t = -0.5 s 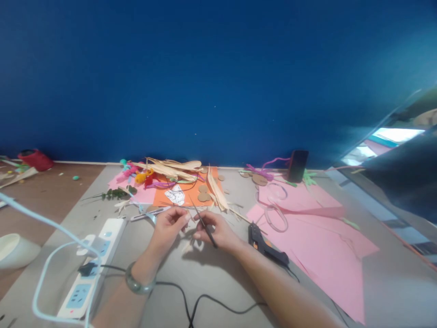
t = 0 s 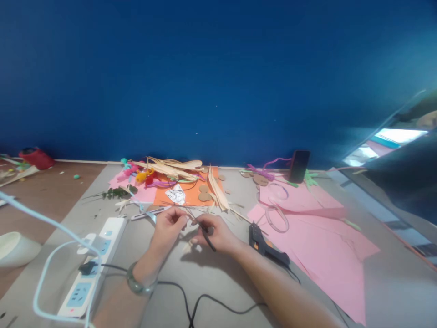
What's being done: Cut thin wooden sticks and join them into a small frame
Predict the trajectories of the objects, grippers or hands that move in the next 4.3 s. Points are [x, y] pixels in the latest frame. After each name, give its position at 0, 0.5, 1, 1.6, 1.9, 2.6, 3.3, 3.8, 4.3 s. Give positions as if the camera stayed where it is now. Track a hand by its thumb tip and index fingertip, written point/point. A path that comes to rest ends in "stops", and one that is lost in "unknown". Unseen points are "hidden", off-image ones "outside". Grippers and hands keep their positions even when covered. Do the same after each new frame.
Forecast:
black-handled scissors: [201, 227] [200, 228] [199, 228] [199, 227] [198, 227] [201, 228] [200, 228] [207, 218] [209, 218]
right hand: [191, 241]/[194, 230] [190, 242]/[194, 231] [191, 243]/[193, 232] [191, 245]/[192, 232] [192, 244]/[192, 233] [195, 246]/[194, 234] [196, 247]/[193, 236] [197, 227]/[197, 218] [197, 225]/[199, 216]

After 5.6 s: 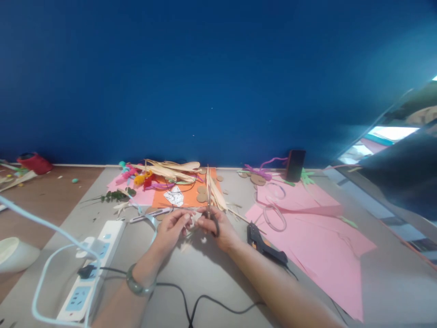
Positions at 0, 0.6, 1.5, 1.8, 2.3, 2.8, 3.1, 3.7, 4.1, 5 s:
black-handled scissors: [210, 218] [206, 221] [200, 228] [200, 227] [203, 225] [210, 214] [211, 212] [210, 212] stops
thin pale wooden strip: [193, 219] [193, 220] [188, 217] [187, 217] [184, 218] hidden hidden hidden [185, 212] [197, 223]
left hand: [191, 214]/[195, 216] [192, 216]/[190, 220] [188, 216]/[186, 221] [188, 215]/[186, 221] [185, 215]/[182, 221] [179, 241]/[181, 248] [175, 218]/[179, 220] [184, 215]/[184, 213] [186, 213]/[186, 215] [197, 223]/[195, 227]
right hand: [198, 221]/[199, 212] [194, 225]/[198, 215] [192, 241]/[193, 234] [192, 242]/[192, 234] [193, 237]/[195, 229] [199, 215]/[202, 213] [200, 212]/[204, 210] [200, 212]/[203, 210] [201, 214]/[204, 206] [198, 219]/[202, 209]

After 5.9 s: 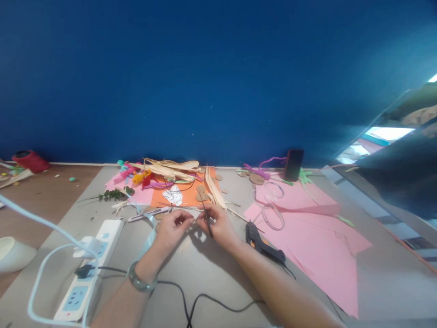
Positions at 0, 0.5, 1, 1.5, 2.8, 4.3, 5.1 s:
black-handled scissors: [207, 219] [207, 219] [199, 226] [197, 228] [197, 226] [206, 215] [199, 226]
thin pale wooden strip: [195, 220] [196, 225] [187, 216] [185, 214] [184, 213] [190, 219] [183, 212]
left hand: [192, 219]/[191, 219] [198, 228]/[197, 233] [187, 212]/[184, 214] [186, 212]/[185, 215] [186, 212]/[185, 216] [188, 212]/[189, 221] [185, 212]/[184, 216]
right hand: [198, 222]/[199, 209] [196, 223]/[198, 211] [189, 230]/[188, 225] [186, 240]/[185, 232] [187, 237]/[185, 231] [196, 220]/[198, 210] [188, 237]/[190, 223]

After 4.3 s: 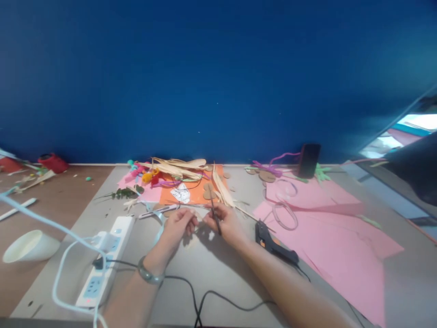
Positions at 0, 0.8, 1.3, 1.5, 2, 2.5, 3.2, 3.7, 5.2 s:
black-handled scissors: [214, 213] [207, 224] [205, 227] [206, 227] [205, 226] [205, 227] [206, 222] [213, 214] [204, 227]
thin pale wooden strip: [198, 217] [190, 210] [187, 208] [187, 208] [187, 207] [186, 208] [188, 209] [200, 218] [192, 210]
left hand: [195, 210]/[196, 219] [193, 210]/[191, 214] [189, 210]/[189, 214] [189, 210]/[189, 214] [189, 210]/[189, 214] [189, 210]/[188, 215] [190, 209]/[190, 215] [199, 215]/[197, 219] [193, 210]/[194, 215]
right hand: [204, 218]/[205, 209] [196, 234]/[197, 221] [196, 238]/[195, 228] [195, 237]/[195, 228] [195, 237]/[195, 230] [196, 239]/[194, 230] [197, 230]/[197, 224] [202, 221]/[203, 210] [193, 239]/[195, 230]

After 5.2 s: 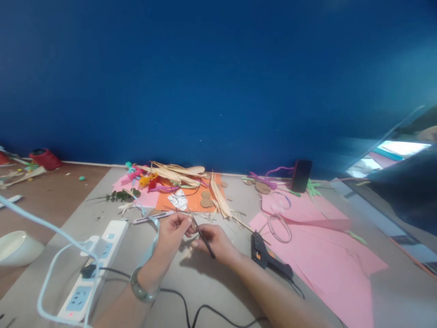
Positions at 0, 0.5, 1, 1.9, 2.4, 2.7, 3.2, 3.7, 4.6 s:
black-handled scissors: [202, 236] [202, 236] [201, 234] [201, 236] [204, 230] [212, 226] [204, 234] [204, 235] [216, 222]
thin pale wooden strip: [190, 218] [190, 217] [189, 217] [189, 218] [190, 219] [197, 223] [193, 219] [193, 220] [199, 225]
left hand: [192, 217]/[192, 223] [193, 217]/[192, 224] [192, 218]/[191, 223] [190, 217]/[189, 225] [190, 216]/[190, 223] [196, 220]/[193, 222] [194, 219]/[193, 223] [195, 220]/[193, 224] [201, 227]/[197, 219]
right hand: [191, 249]/[192, 239] [191, 248]/[191, 239] [191, 247]/[191, 237] [190, 250]/[191, 239] [193, 237]/[195, 231] [199, 228]/[201, 217] [193, 245]/[195, 233] [193, 245]/[193, 238] [203, 224]/[205, 215]

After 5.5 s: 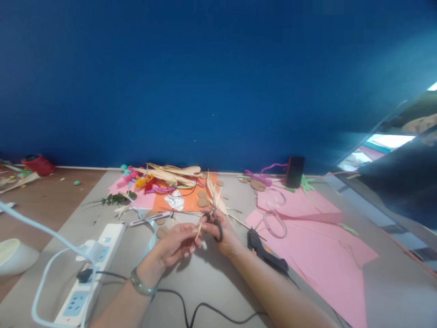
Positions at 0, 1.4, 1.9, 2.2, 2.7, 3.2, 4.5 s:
black-handled scissors: [214, 220] [199, 233] [198, 233] [198, 233] [201, 229] [213, 220] [197, 235]
thin pale wooden strip: [199, 230] [187, 216] [187, 216] [186, 216] [189, 219] [198, 231] [187, 218]
left hand: [199, 229]/[198, 237] [188, 217]/[187, 221] [188, 217]/[187, 221] [188, 217]/[187, 221] [189, 217]/[187, 221] [199, 230]/[197, 234] [188, 218]/[185, 222]
right hand: [202, 225]/[203, 213] [188, 244]/[189, 236] [188, 242]/[188, 236] [189, 243]/[189, 236] [191, 236]/[192, 232] [200, 226]/[202, 213] [186, 245]/[187, 236]

